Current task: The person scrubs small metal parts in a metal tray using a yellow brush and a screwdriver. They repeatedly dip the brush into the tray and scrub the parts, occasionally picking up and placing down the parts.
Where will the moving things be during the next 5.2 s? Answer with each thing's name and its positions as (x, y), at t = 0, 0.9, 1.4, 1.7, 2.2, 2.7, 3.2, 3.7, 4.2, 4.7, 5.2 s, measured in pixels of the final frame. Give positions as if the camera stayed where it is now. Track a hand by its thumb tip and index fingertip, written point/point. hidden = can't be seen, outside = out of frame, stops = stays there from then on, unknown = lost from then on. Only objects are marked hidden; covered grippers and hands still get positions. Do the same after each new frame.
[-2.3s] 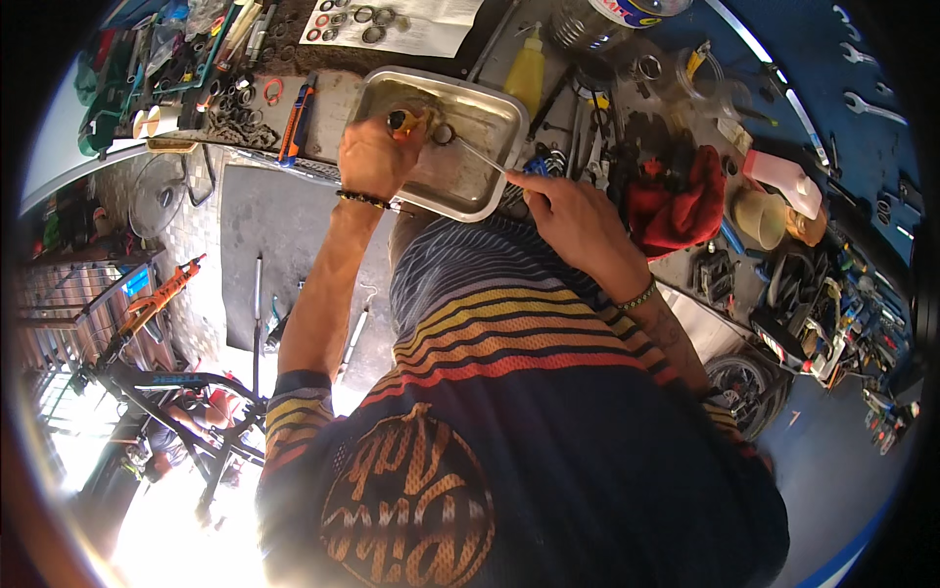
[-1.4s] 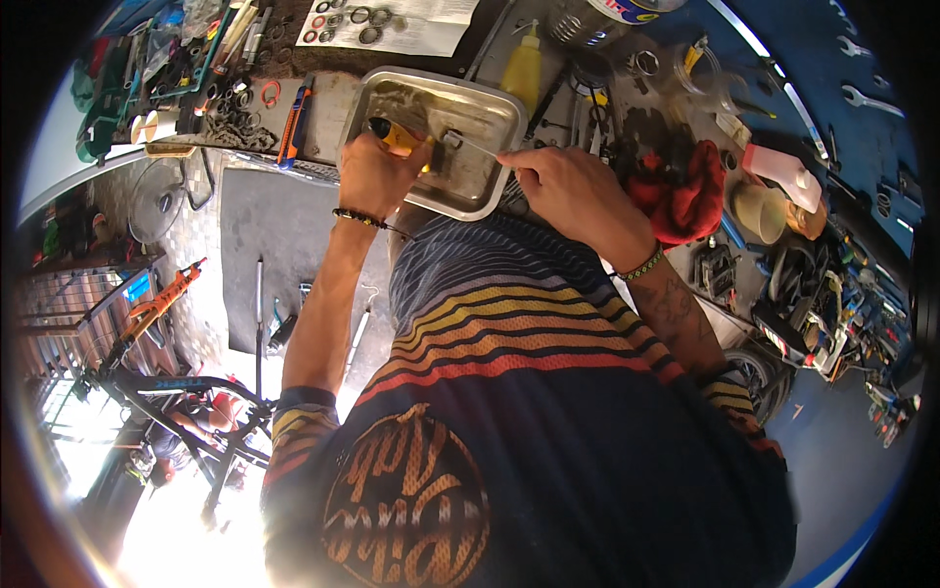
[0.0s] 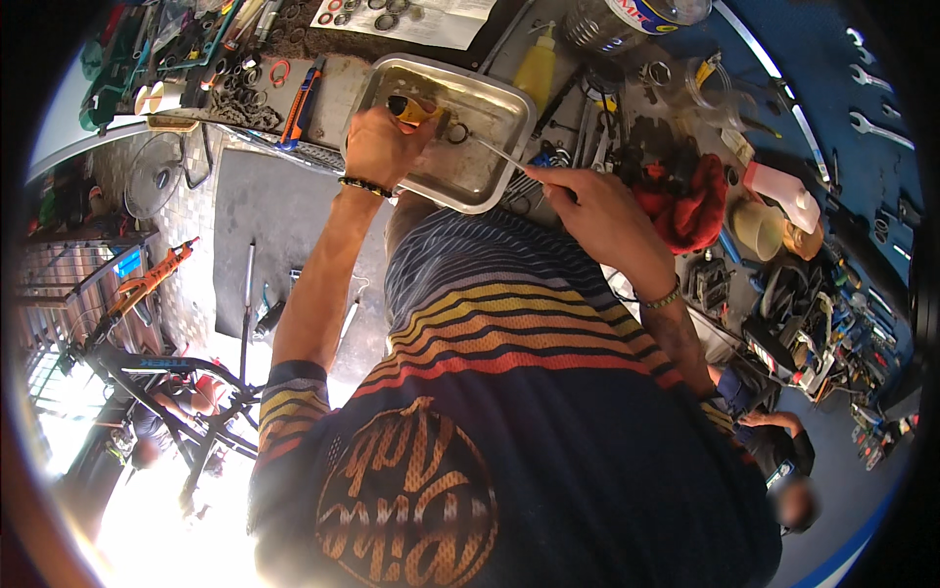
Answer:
yellow-handled paintbrush: (420, 112) (421, 121) (400, 122) (369, 118) (392, 112) (393, 110) (422, 109) (404, 107) (374, 128) (366, 124) (418, 116)
thin screwdriver with yellow and black handle: (519, 165) (496, 164) (481, 157) (476, 155) (518, 146) (524, 154) (507, 159) (514, 160) (489, 154) (500, 154) (498, 168)
dark metal bearing ring: (457, 132) (452, 136) hidden hidden hidden (457, 123) (447, 122) (447, 123) (431, 121) (443, 115) (443, 127)
left hand: (438, 121)/(419, 115) (429, 125)/(426, 111) (407, 126)/(403, 113) (380, 122)/(375, 110) (402, 116)/(391, 108) (414, 114)/(405, 102) (433, 110)/(429, 102) (422, 112)/(416, 105) (392, 127)/(388, 119) (380, 125)/(378, 112) (437, 120)/(435, 108)
right hand: (552, 187)/(534, 170) (523, 182)/(506, 167) (503, 177)/(503, 174) (497, 170)/(493, 164) (543, 159)/(530, 147) (554, 170)/(541, 155) (528, 177)/(520, 163) (538, 181)/(527, 169) (509, 175)/(502, 160) (519, 173)/(511, 159) (518, 191)/(513, 175)

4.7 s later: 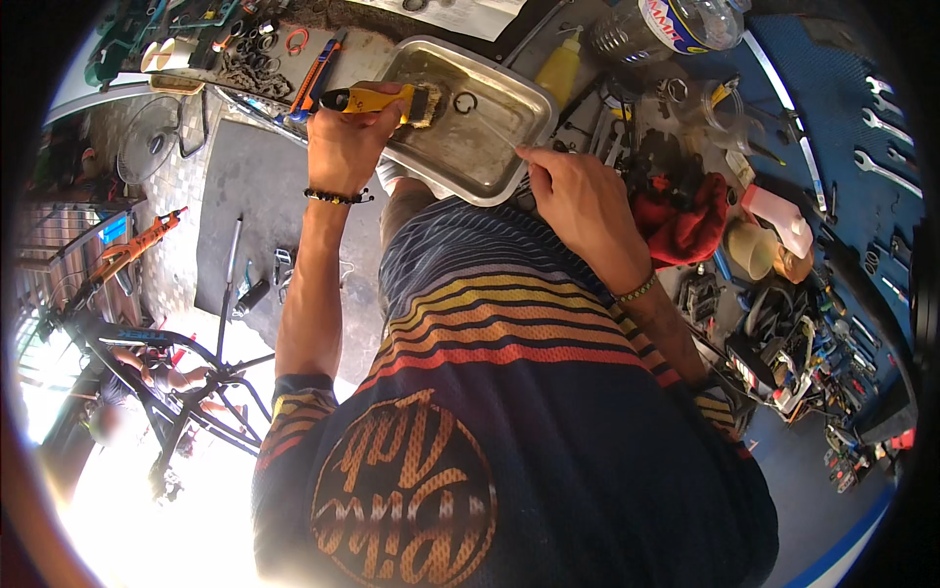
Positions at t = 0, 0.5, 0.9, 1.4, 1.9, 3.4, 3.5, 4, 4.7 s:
yellow-handled paintbrush: (385, 101) (437, 101) (434, 116) (432, 101) (424, 95) (363, 130) (358, 130) (377, 136) (370, 129)
thin screwdriver with yellow and black handle: (517, 148) (514, 162) (520, 150) (518, 163) (520, 164) (493, 106) (487, 96) (449, 23) (555, 116)
dark metal bearing ring: (464, 103) (463, 114) (474, 103) (460, 118) (459, 124) (452, 74) (449, 67) (422, 3) hidden
left hand: (399, 105)/(398, 91) (456, 107)/(456, 95) (452, 126)/(445, 111) (451, 107)/(431, 99) (432, 105)/(423, 94) (382, 132)/(383, 113) (380, 134)/(381, 116) (405, 144)/(409, 131) (366, 142)/(386, 127)
right hand: (535, 169)/(527, 155) (532, 187)/(527, 171) (541, 172)/(534, 159) (539, 187)/(533, 171) (542, 190)/(533, 173) (510, 124)/(491, 106) (505, 112)/(486, 96) (451, 30)/(450, 18) (552, 150)/(570, 137)

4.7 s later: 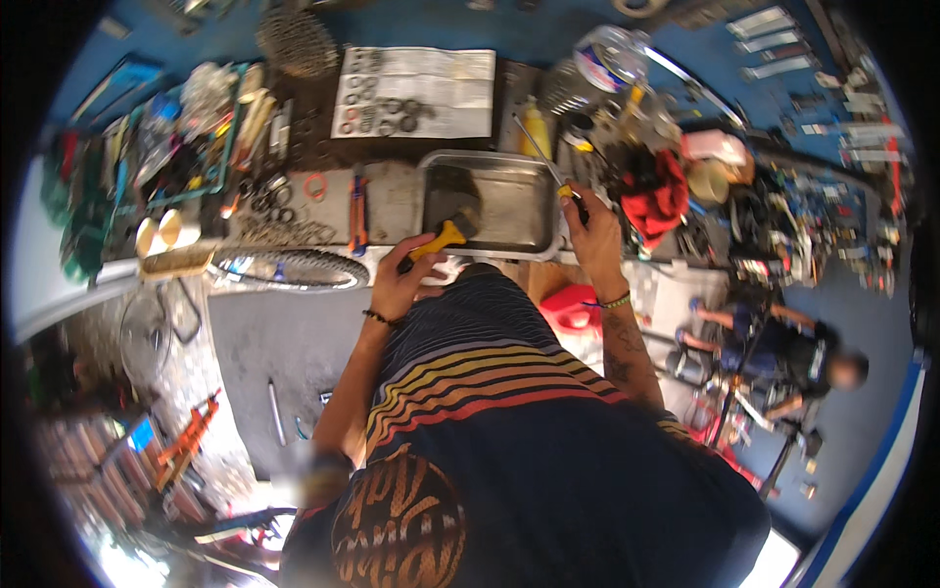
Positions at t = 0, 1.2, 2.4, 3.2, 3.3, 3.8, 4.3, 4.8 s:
red rag: (655, 198) (655, 198) (655, 198) (655, 198) (655, 198) (651, 176) (653, 179) (668, 215)
left hand: (430, 253)/(432, 237) (425, 306)/(405, 300) (280, 170)/(267, 162) (313, 158)/(306, 172) (384, 172)/(375, 183) (636, 217)/(624, 189) (667, 150)/(657, 143) (663, 226)/(664, 210)
right hand: (568, 200)/(570, 185) (674, 205)/(682, 205) (626, 280)/(642, 265) (581, 307)/(596, 296) (576, 318)/(591, 307) (608, 430)/(619, 422) (649, 435)/(657, 428) (685, 314)/(691, 308)

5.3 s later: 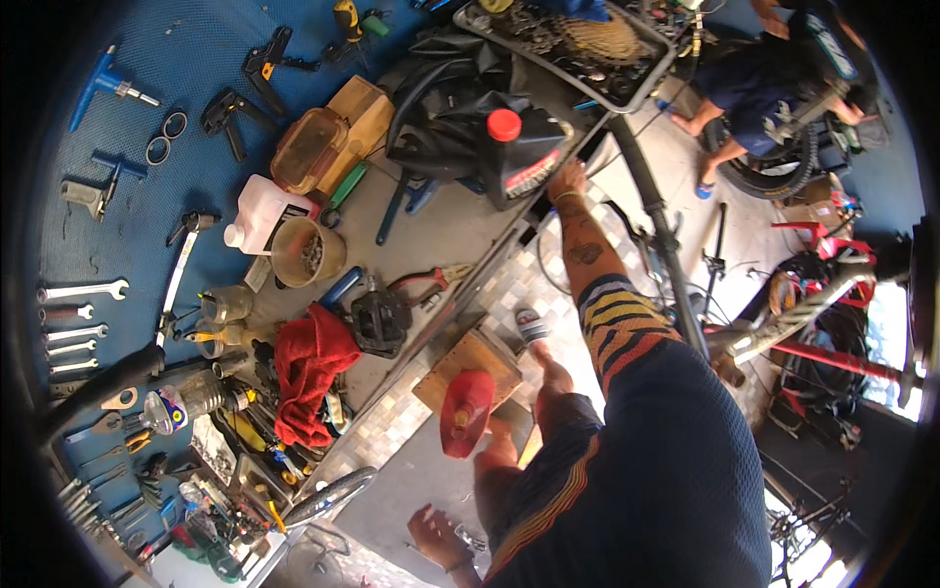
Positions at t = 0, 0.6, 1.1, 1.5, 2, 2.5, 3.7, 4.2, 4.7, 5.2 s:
yellow-handled needle-nose pliers: hidden hidden hidden (583, 255) (378, 556) (329, 584) (249, 475) (249, 479) (229, 467) (275, 475)
small dark metal ring: hidden hidden hidden hidden hidden hidden hidden hidden (218, 466) (266, 469)
left hand: (432, 510)/(425, 503) (456, 524)/(449, 519) (478, 535)/(472, 531) (418, 506)/(411, 499) (405, 566)/(418, 556) outside/(368, 584) (289, 549)/(296, 535) (284, 548)/(292, 535) (284, 548)/(294, 539) (302, 509)/(292, 501)
right hand: (559, 169)/(567, 166) (557, 166)/(568, 161) (554, 183)/(566, 174) (556, 272)/(561, 272) (377, 556)/(372, 545) outside (231, 472)/(247, 471) (233, 474)/(247, 477) (231, 473)/(241, 469) (279, 487)/(278, 468)

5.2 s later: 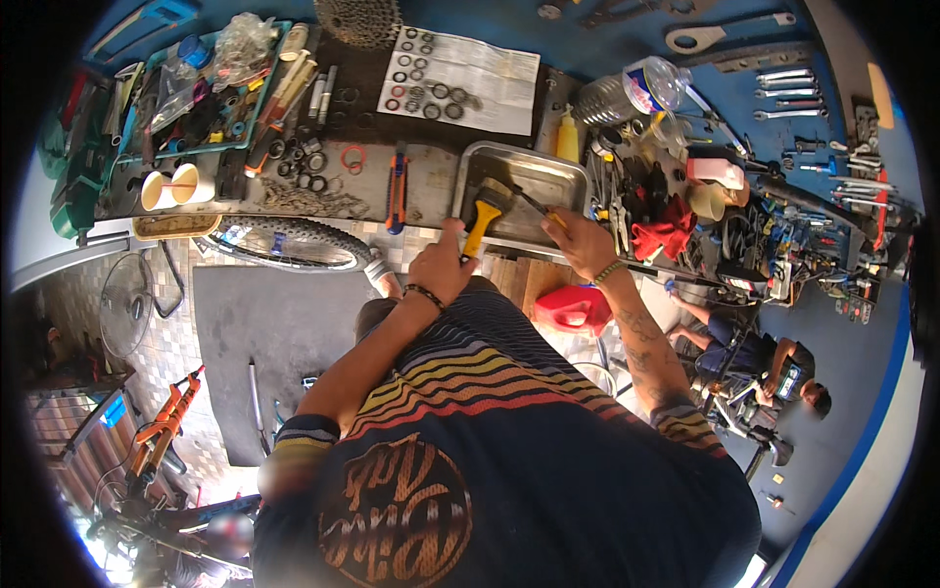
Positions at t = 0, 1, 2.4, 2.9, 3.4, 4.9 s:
yellow-handled paintbrush: (482, 219) (493, 189) (491, 191) (464, 191) (475, 180) (474, 192)
yellow-handled needle-nose pliers: (545, 212) (520, 194) (543, 201) (556, 203) (572, 198) (558, 197)
left hand: (474, 258)/(456, 236) (483, 187)/(484, 180) (482, 183)/(478, 183) (451, 186)/(444, 183) (465, 175)/(461, 167) (470, 185)/(464, 177)
right hand: (545, 226)/(547, 210) (532, 209)/(520, 188) (536, 182)/(536, 212) (552, 190)/(542, 212) (578, 192)/(558, 205) (568, 203)/(560, 190)

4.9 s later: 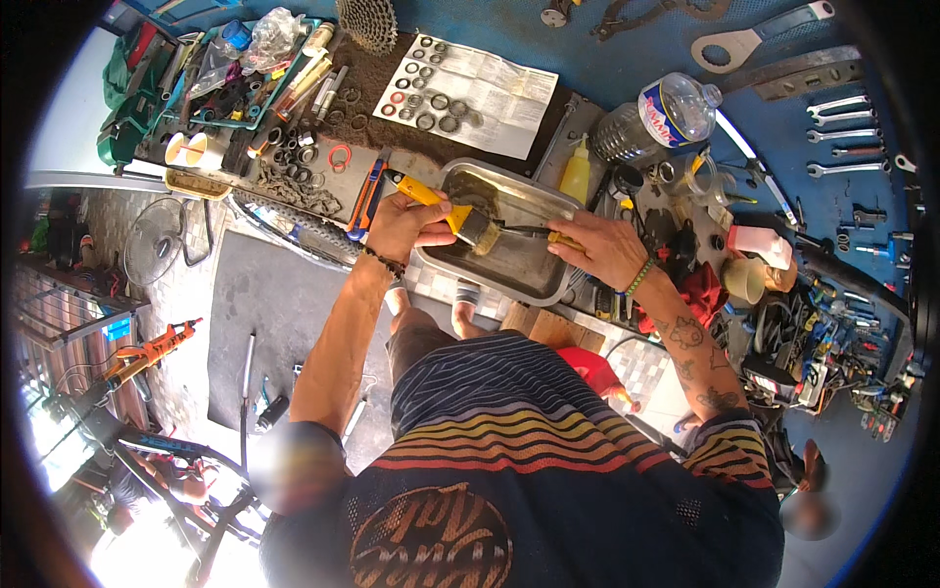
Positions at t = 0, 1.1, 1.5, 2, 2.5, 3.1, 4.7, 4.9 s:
yellow-handled paintbrush: (445, 210) (475, 216) (492, 225) (451, 204) (449, 202) stops
yellow-handled needle-nose pliers: (548, 235) (521, 224) (546, 226) (549, 250) (526, 261) (524, 255) (575, 242) (568, 235)
small dark metal ring: (498, 226) hidden hidden hidden hidden hidden (519, 225) (506, 221)
left hand: (445, 203)/(445, 194) (478, 227)/(482, 208) (486, 236)/(496, 216) (454, 206)/(453, 194) (452, 206)/(450, 195) (455, 204)/(454, 193) (444, 204)/(450, 187) (442, 194)/(446, 185)
right hand: (556, 243)/(555, 228) (533, 233)/(534, 225) (559, 234)/(558, 222) (550, 263)/(561, 253) (526, 265)/(537, 284) (523, 257)/(535, 277) (589, 248)/(586, 260) (574, 249)/(584, 244)

